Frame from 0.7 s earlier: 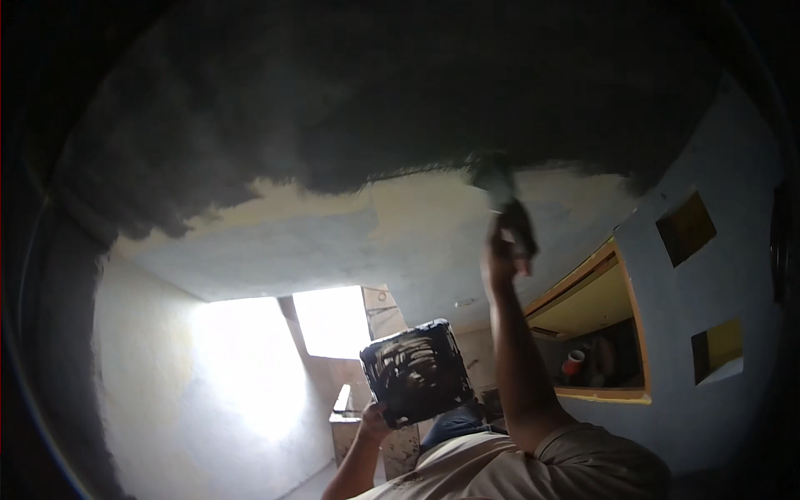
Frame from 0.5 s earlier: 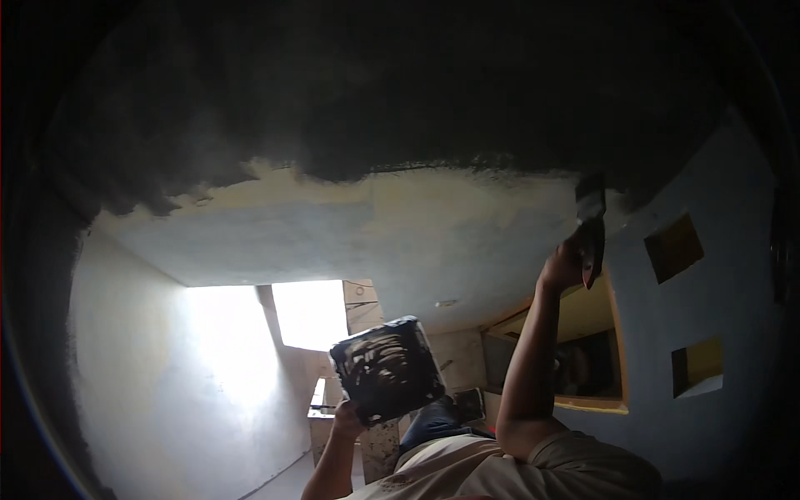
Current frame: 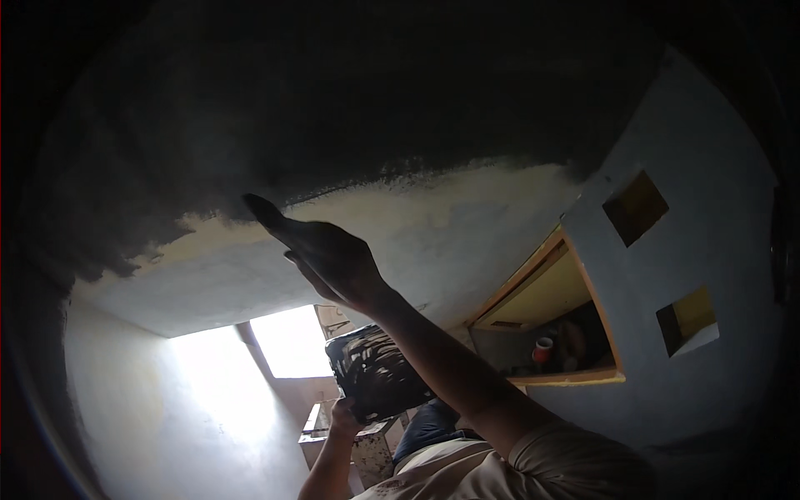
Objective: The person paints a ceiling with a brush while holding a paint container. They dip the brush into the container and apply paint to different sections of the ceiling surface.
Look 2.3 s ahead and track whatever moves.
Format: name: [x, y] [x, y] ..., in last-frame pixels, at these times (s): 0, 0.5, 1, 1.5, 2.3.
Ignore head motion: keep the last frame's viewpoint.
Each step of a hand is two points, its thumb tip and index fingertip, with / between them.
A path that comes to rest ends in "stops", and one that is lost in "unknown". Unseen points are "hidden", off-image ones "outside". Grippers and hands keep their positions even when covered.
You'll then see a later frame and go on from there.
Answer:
wide paint brush: [275, 220] [296, 130] [599, 170] [387, 199] [597, 244]
left hand: [349, 400]/[369, 381] [347, 400]/[364, 381] [348, 403]/[360, 377] [338, 390]/[357, 368] [339, 392]/[357, 371]
right hand: [344, 223]/[335, 205] [334, 171]/[336, 149] [588, 161]/[598, 158] [408, 212]/[409, 197] [598, 243]/[598, 231]

